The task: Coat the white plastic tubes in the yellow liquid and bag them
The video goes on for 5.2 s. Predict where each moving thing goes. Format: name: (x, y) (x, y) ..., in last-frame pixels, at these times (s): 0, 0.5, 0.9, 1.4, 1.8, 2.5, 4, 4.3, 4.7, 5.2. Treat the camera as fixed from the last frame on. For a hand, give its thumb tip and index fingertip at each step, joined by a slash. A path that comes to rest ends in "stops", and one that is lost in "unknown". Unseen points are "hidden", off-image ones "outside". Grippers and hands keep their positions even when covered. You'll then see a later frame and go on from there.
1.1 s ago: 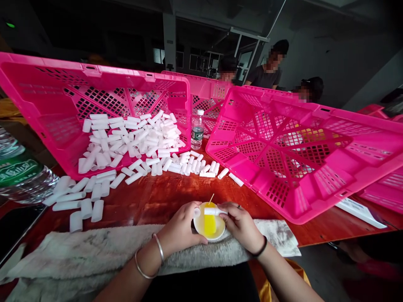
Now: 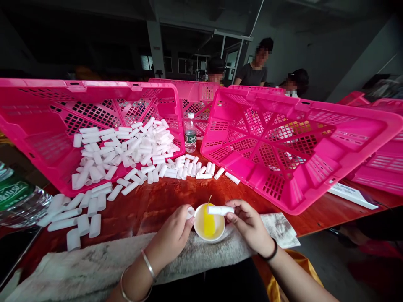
white plastic tube sleeve: (190, 212) (210, 232) (207, 235) (180, 219) (197, 219) (197, 220) hidden hidden hidden hidden
white plastic tube: (220, 211) (225, 229) (229, 231) (228, 209) (214, 214) (212, 213) hidden hidden hidden hidden
white plastic tube sleeve: (130, 188) (130, 188) (130, 188) (130, 188) (130, 188) (130, 188) (133, 184) (136, 194) (169, 210) (196, 220)
white plastic tube: (232, 178) (232, 178) (232, 178) (232, 178) (232, 178) (232, 178) (232, 178) (229, 180) (220, 212) (213, 216)
left hand: (194, 219)/(196, 211) (207, 236)/(212, 225) (197, 238)/(202, 233) (186, 224)/(188, 217) (209, 244)/(201, 205) (210, 246)/(202, 208) (133, 185)/(131, 183) (136, 198)/(135, 197) (169, 214)/(172, 207) (209, 248)/(203, 207)
right hand: (227, 215)/(225, 209) (230, 228)/(225, 226) (236, 231)/(230, 227) (233, 212)/(229, 211) (221, 217)/(215, 212) (221, 217)/(215, 214) (251, 202)/(251, 205) (234, 182)/(233, 180) (230, 217)/(221, 205) (222, 220)/(216, 217)

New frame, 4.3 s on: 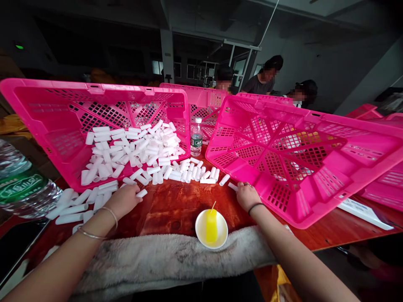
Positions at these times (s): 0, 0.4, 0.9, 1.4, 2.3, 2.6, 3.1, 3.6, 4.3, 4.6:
white plastic tube sleeve: (141, 194) (173, 213) (199, 225) (199, 226) (216, 244) hidden hidden hidden hidden hidden
white plastic tube: (234, 187) (224, 219) (217, 223) (218, 226) (225, 241) hidden hidden hidden hidden hidden
white plastic tube sleeve: (121, 191) (121, 191) (121, 191) (121, 191) (121, 191) (121, 191) (141, 201) (180, 229) (201, 225) (201, 225)
white plastic tube: (224, 180) (224, 180) (224, 180) (224, 180) (224, 180) (224, 180) (223, 185) (216, 225) stops
left hand: (140, 198)/(140, 197) (173, 217)/(176, 210) (211, 256)/(206, 213) (210, 256)/(206, 215) (216, 249)/(218, 247) (201, 251)/(200, 219) (140, 206)/(139, 205) (172, 235)/(183, 229) (209, 253)/(207, 213) (209, 251)/(207, 213)
right hand: (239, 190)/(238, 188) (234, 225)/(225, 212) (226, 228)/(219, 225) (225, 230)/(222, 226) (225, 232)/(227, 244) (273, 301)/(275, 301) (228, 182)/(223, 180) (225, 231)/(214, 225) (226, 232)/(220, 229) (227, 230)/(221, 227)

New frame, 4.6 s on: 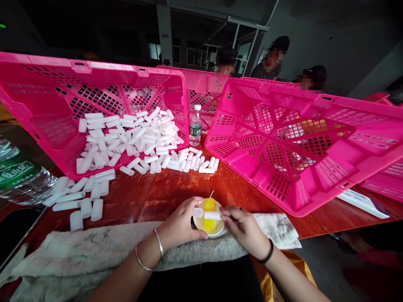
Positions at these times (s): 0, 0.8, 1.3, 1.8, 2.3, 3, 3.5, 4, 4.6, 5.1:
white plastic tube sleeve: (198, 213) (199, 213) (222, 270) hidden hidden hidden hidden hidden hidden hidden
white plastic tube: (213, 216) (220, 214) (236, 260) hidden hidden hidden hidden hidden hidden hidden
white plastic tube sleeve: (127, 170) (127, 170) (127, 170) (127, 172) (157, 199) (199, 212) (198, 213) (197, 211) (205, 222) (225, 254)
white plastic tube: (216, 164) (216, 164) (216, 164) (216, 164) (226, 186) (215, 220) (215, 221) (215, 220) (220, 223) (234, 253)
left hand: (206, 238)/(204, 202) (197, 217)/(201, 207) (235, 262)/(238, 286) (126, 174)/(134, 171) (159, 201)/(163, 195) (210, 244)/(204, 201) (209, 242)/(204, 203) (207, 241)/(203, 204) (199, 226)/(205, 216) (239, 267)/(239, 267)
right hand: (224, 218)/(218, 216) (227, 218)/(224, 210) (233, 236)/(237, 255) unknown

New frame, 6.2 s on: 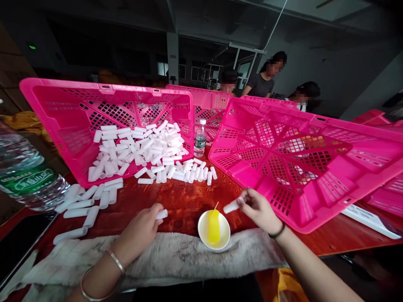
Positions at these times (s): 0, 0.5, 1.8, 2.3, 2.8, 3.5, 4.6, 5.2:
white plastic tube sleeve: (161, 215) (203, 225) (204, 228) hidden hidden hidden hidden hidden
white plastic tube: (232, 206) (222, 234) (223, 230) hidden hidden hidden hidden hidden
white plastic tube sleeve: (91, 216) (91, 216) (91, 216) (91, 216) (103, 211) (177, 217) (202, 222) (202, 226)
white plastic tube: (213, 173) (213, 173) (213, 173) (213, 173) (212, 171) (226, 218) (218, 231) (225, 226)
left hand: (159, 218)/(164, 213) (214, 259)/(208, 214) (201, 231)/(207, 224) (238, 299)/(242, 293) (101, 214)/(98, 220) (172, 224)/(179, 216) (212, 253)/(206, 215) (201, 229)/(205, 222)
right hand: (234, 202)/(235, 204) (232, 239)/(224, 228) (232, 236)/(228, 227) unknown

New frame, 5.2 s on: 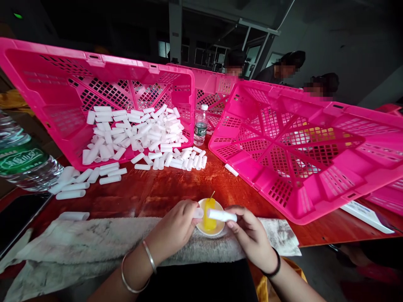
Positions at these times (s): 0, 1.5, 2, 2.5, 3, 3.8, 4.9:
white plastic tube sleeve: (74, 216) (109, 202) (167, 208) (164, 209) (164, 209) (194, 219) hidden
white plastic tube: (232, 169) (230, 179) (214, 205) (215, 213) (217, 218) (220, 218) hidden
left hand: (196, 217)/(202, 210) (113, 203)/(113, 200) (171, 212)/(173, 206) (169, 212)/(170, 207) (169, 212)/(171, 206) (192, 224)/(198, 212) (110, 183)/(114, 178)
right hand: (230, 222)/(227, 213) (229, 181)/(232, 185) (221, 209)/(215, 209) (224, 217)/(216, 212) (226, 220)/(221, 215) (226, 223)/(221, 214) (245, 202)/(242, 194)

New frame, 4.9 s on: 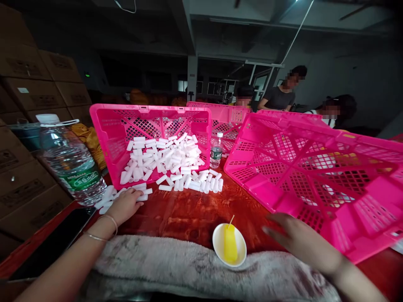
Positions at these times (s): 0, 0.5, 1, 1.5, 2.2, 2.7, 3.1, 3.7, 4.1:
white plastic tube sleeve: (139, 198) (182, 223) (190, 229) (201, 237) (197, 238) (195, 236) (203, 237) (235, 262) hidden
white plastic tube: (220, 185) (220, 185) (239, 198) (237, 230) (239, 236) (239, 244) (240, 250) (254, 256) hidden
left hand: (141, 200)/(144, 196) (183, 227)/(184, 226) (188, 234)/(195, 229) (204, 243)/(207, 233) (201, 241)/(203, 236) (201, 240)/(202, 231) (205, 244)/(207, 232) (239, 268)/(240, 268) (209, 221)/(208, 207)
right hand: (267, 229)/(263, 221) (236, 196)/(229, 193) (241, 201)/(236, 197) (243, 236)/(233, 229) (244, 239)/(238, 231) (248, 257)/(240, 247) (251, 265)/(240, 261) (246, 248)/(249, 263) outside

